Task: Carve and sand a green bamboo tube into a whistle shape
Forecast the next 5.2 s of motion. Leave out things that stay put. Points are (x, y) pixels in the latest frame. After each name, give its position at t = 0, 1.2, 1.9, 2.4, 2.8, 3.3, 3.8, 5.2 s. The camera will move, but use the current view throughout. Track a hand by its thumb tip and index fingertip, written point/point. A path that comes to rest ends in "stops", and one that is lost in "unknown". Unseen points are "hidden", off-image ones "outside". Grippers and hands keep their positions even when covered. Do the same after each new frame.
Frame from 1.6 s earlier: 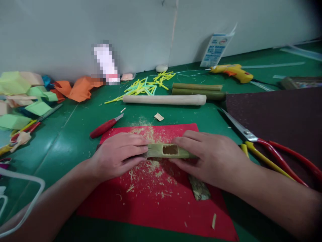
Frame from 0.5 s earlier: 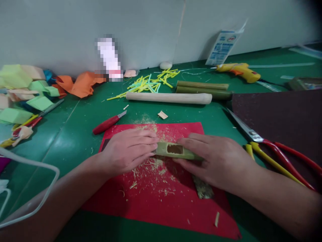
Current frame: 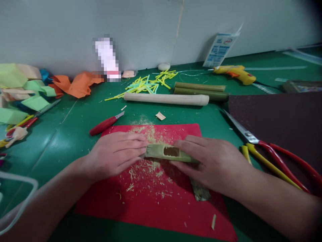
long sandpaper strip with teal printed back: (142, 156) (141, 153) (133, 155) (114, 138) (113, 138) (111, 137) (112, 137) (144, 141)
left hand: (144, 156)/(150, 153) (140, 152)/(145, 146) (142, 155)/(147, 150) (139, 161)/(149, 157) (139, 161)/(148, 156) (139, 159)/(147, 156) (141, 159)/(148, 156) (138, 154)/(146, 150)
right hand: (176, 157)/(176, 151) (180, 152)/(178, 146) (175, 156)/(175, 150) (176, 156)/(178, 151) (178, 160)/(176, 152) (178, 159)/(177, 153) (180, 158)/(177, 153) (185, 152)/(177, 150)

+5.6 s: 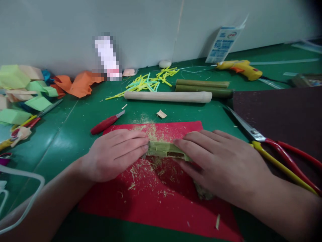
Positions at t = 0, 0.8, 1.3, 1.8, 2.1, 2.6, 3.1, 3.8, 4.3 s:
long sandpaper strip with teal printed back: (141, 144) (135, 154) (136, 155) (136, 154) (135, 153) (137, 154) (135, 154) (143, 154) (139, 154)
left hand: (142, 153)/(148, 150) (151, 158)/(154, 146) (150, 161)/(152, 147) (149, 157)/(153, 145) (148, 157)/(154, 144) (149, 156)/(153, 147) (148, 156)/(155, 142) (149, 157)/(154, 146) (149, 157)/(154, 146)
right hand: (182, 152)/(178, 148) (180, 155)/(181, 155) (179, 157)/(179, 153) (179, 157)/(178, 154) (177, 156)/(176, 152) (176, 156)/(175, 152) (178, 156)/(177, 155) (178, 158)/(179, 155) (175, 158)/(177, 155)

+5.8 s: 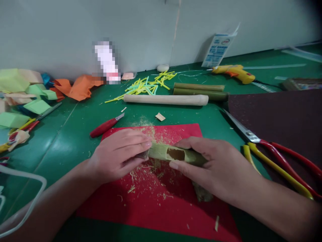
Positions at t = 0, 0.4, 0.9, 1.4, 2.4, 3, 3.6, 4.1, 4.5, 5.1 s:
green bamboo tube with rectangular cutout: (177, 154) (175, 156) (176, 158) (176, 155) (169, 154) (169, 154) (171, 153) (169, 151) stops
long sandpaper strip with teal printed back: (141, 155) (140, 155) (139, 155) (136, 154) (129, 152) (141, 157) (133, 157) (131, 154) (139, 150) (138, 145)
left hand: (146, 156)/(151, 147) (145, 159)/(150, 147) (144, 157)/(151, 143) (147, 160)/(150, 148) (131, 148)/(142, 145) (142, 156)/(148, 152) (144, 159)/(150, 150) (141, 151)/(148, 144) (136, 141)/(142, 131) (132, 148)/(147, 135)
right hand: (174, 159)/(178, 158) (172, 158)/(175, 153) (175, 161)/(177, 155) (172, 159)/(180, 161) (181, 156)/(175, 151) (181, 155)/(171, 150) (181, 155)/(173, 150) (179, 154)/(171, 148) (171, 158)/(168, 147) (172, 158)/(166, 149)

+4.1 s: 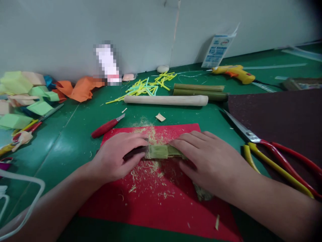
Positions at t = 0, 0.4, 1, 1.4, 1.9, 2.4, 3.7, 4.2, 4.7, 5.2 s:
green bamboo tube with rectangular cutout: (170, 152) (166, 152) (168, 153) (169, 154) (156, 161) (154, 161) (171, 154) hidden hidden hidden
long sandpaper strip with teal printed back: (132, 154) (140, 150) (139, 145) (134, 150) (140, 158) (132, 166) (126, 153) (130, 154) (130, 154) (132, 156)
left hand: (142, 152)/(149, 144) (136, 141)/(142, 132) (133, 148)/(147, 136) (136, 149)/(143, 140) (134, 159)/(144, 151) (140, 167)/(149, 155) (141, 154)/(140, 141) (145, 157)/(144, 143) (144, 158)/(146, 141) (145, 160)/(148, 146)
right hand: (179, 154)/(171, 148) (172, 158)/(169, 148) (172, 159)/(167, 149) (170, 159)/(164, 145) (154, 163)/(144, 156) (151, 158)/(145, 157) (152, 152)/(148, 146) (146, 149)/(154, 145) (146, 146)/(152, 143) (147, 147)/(150, 156)

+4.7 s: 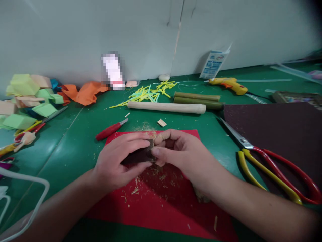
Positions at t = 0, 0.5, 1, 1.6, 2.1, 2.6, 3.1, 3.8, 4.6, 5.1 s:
green bamboo tube with rectangular cutout: hidden hidden hidden (166, 157) (160, 158) (162, 158) (168, 154) (175, 166) (175, 166) (165, 158)
long sandpaper strip with teal printed back: (135, 156) (137, 158) (134, 154) (116, 136) (102, 122) (106, 113) (99, 119) (150, 126) (126, 131) hidden
left hand: (148, 161)/(150, 144) (149, 163)/(152, 149) (148, 159)/(148, 140) (137, 150)/(146, 151) (142, 152)/(149, 156) (140, 156)/(153, 162) (140, 157)/(150, 161) (140, 154)/(137, 156) (152, 151)/(149, 131) unknown
right hand: (151, 149)/(156, 146) (151, 149)/(154, 158) (152, 152)/(156, 159) (158, 164)/(158, 151) (158, 163)/(154, 153) (157, 162)/(154, 155) (159, 157)/(154, 154) (162, 134)/(164, 134) (150, 149)/(147, 148) (164, 164)/(161, 153)

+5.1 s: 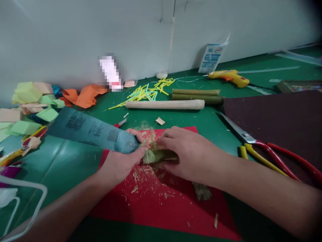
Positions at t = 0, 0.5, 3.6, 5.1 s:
green bamboo tube with rectangular cutout: (162, 156) (153, 151) (152, 151) (153, 148)
right hand: (162, 162)/(159, 151) (152, 157)/(153, 153) (154, 157)/(156, 151) (156, 154)/(154, 146)

